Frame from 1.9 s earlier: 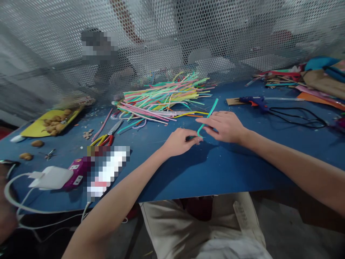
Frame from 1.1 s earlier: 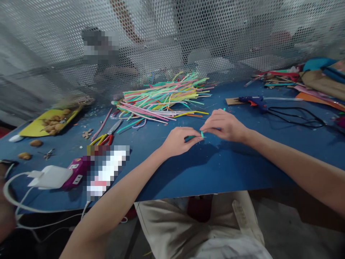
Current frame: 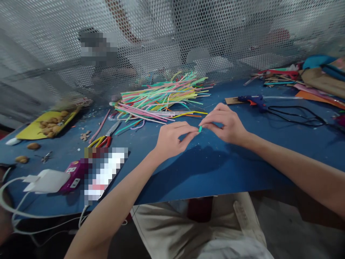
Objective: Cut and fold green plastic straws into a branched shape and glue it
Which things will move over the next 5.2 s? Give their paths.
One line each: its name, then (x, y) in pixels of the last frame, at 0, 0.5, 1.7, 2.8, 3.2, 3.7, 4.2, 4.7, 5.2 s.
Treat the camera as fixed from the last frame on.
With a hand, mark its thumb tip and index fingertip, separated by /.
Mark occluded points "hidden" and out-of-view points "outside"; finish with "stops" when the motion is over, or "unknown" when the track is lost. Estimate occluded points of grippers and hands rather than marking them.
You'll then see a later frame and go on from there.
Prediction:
green pipe cleaner: (201, 129) (195, 126) (195, 126) (194, 126) (196, 128) (194, 125) (196, 130) (196, 124) (195, 127)
thin metal wire: hidden hidden hidden (145, 132) (146, 132) (147, 132) (148, 131) (142, 133) (136, 134)
left hand: (196, 134)/(198, 134) (191, 126)/(192, 126) (190, 127)/(191, 126) (189, 129)/(189, 127) (191, 133)/(192, 132) (191, 126)/(191, 126) (191, 132)/(192, 132) (193, 128)/(193, 127) (190, 131)/(191, 128)

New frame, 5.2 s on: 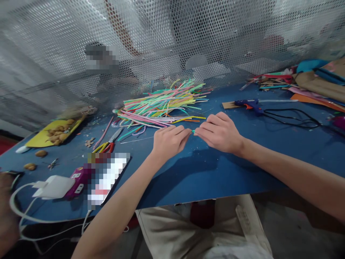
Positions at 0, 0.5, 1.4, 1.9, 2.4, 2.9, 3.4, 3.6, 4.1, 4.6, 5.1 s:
green pipe cleaner: (194, 132) (204, 127) (205, 118) (204, 116) (196, 135) (198, 133) (197, 137) (196, 137) (195, 135) (195, 132) (194, 132)
thin metal wire: (138, 140) (143, 139) (150, 137) (153, 143) (151, 141) (149, 140) (147, 142) (148, 148) (149, 145) (151, 142) (153, 139)
left hand: (189, 135)/(189, 133) (189, 133)/(189, 132) (192, 135)/(191, 133) (190, 134)/(191, 131) (196, 139)/(198, 130) (195, 140)/(193, 138) (195, 139)/(194, 138) (193, 137)/(195, 135) (192, 136)/(195, 136) (192, 133)/(192, 137) (192, 136)/(191, 128)
right hand: (197, 135)/(198, 135) (214, 129)/(217, 97) (200, 130)/(200, 131) (203, 128)/(201, 128) (198, 135)/(203, 140) (203, 136)/(195, 130) (198, 137)/(198, 138) (199, 137)/(199, 139) (198, 137)/(198, 140) (199, 132)/(197, 133) (199, 134)/(196, 130)

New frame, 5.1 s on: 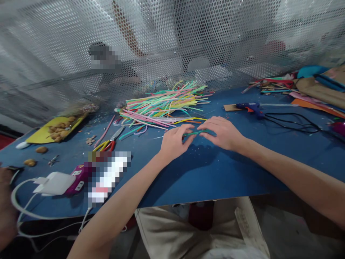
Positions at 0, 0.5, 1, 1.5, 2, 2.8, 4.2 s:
green pipe cleaner: (196, 133) (198, 131) (202, 125) (197, 133) (200, 133) (203, 131) (225, 190)
left hand: (194, 136)/(193, 129) (193, 135)/(194, 132) (185, 131)/(187, 131) (196, 137)/(195, 131) (195, 137)/(195, 131) (192, 137)/(191, 140) (190, 130)/(190, 129)
right hand: (201, 135)/(198, 131) (204, 130)/(204, 130) (209, 126)/(209, 125) (202, 131)/(202, 131) (205, 133)/(205, 131) (210, 123)/(208, 123) (189, 175)/(188, 158)

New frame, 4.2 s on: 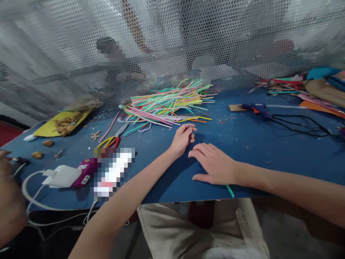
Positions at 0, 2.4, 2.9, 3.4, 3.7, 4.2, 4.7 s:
green pipe cleaner: (230, 190) (212, 145) (218, 143) (226, 115) (221, 123) (220, 109) (221, 103)
thin metal wire: hidden hidden hidden (194, 150) (200, 149) (238, 173) (237, 171)
red and yellow scissors: (114, 138) hidden hidden hidden (217, 101) (242, 113) (250, 115)
right hand: (194, 174)/(193, 157) (212, 152)/(218, 149) (218, 144)/(221, 145) (222, 118)/(218, 116) (218, 123)/(212, 126) (224, 119)/(220, 125) (226, 117)/(224, 124)

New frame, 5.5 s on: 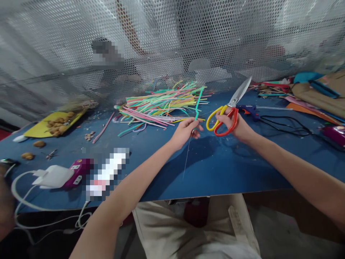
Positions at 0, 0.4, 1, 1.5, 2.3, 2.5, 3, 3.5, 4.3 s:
green pipe cleaner: (198, 103) (180, 75) (202, 85) (212, 103) (197, 115) (196, 118) (203, 123) (208, 125) (207, 121)
red and yellow scissors: (229, 113) (225, 114) (215, 127) (214, 131) (215, 130) (214, 128) (217, 128) (220, 127) (220, 127)
left hand: (201, 123)/(201, 124) (175, 98)/(180, 101) (186, 107)/(189, 112) (196, 118)/(196, 122) (196, 118)/(197, 120) (196, 121)/(194, 119) (198, 126)/(197, 122) (203, 130)/(205, 126) (199, 126)/(200, 122)
right hand: (218, 116)/(220, 117) (215, 119)/(222, 125) (209, 139)/(213, 135) (207, 144)/(212, 140) (205, 137)/(217, 142) (204, 134)/(216, 135) (219, 131)/(217, 122) (212, 125)/(210, 125) (218, 120)/(216, 121)

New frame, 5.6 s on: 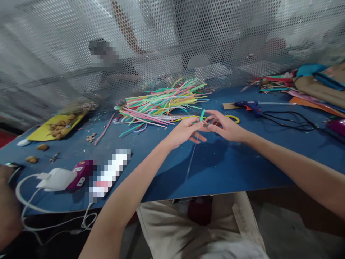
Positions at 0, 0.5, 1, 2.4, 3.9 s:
green pipe cleaner: (203, 116) (195, 111) (186, 125) (191, 128) (196, 133)
thin metal wire: (191, 158) (196, 151) (192, 155) (187, 164) (182, 165)
red and yellow scissors: (224, 122) (220, 127) (219, 128) (236, 119) (236, 119)
short green pipe cleaner piece: hidden hidden hidden (200, 125) (198, 139)
left hand: (206, 124)/(205, 127) (201, 121)/(196, 126) (192, 128)/(190, 125) (195, 138)/(196, 140) (198, 133)/(196, 134)
right hand: (209, 130)/(203, 115) (219, 129)/(212, 126) (222, 131)/(215, 127) (207, 129)/(208, 126) (202, 136)/(199, 134)

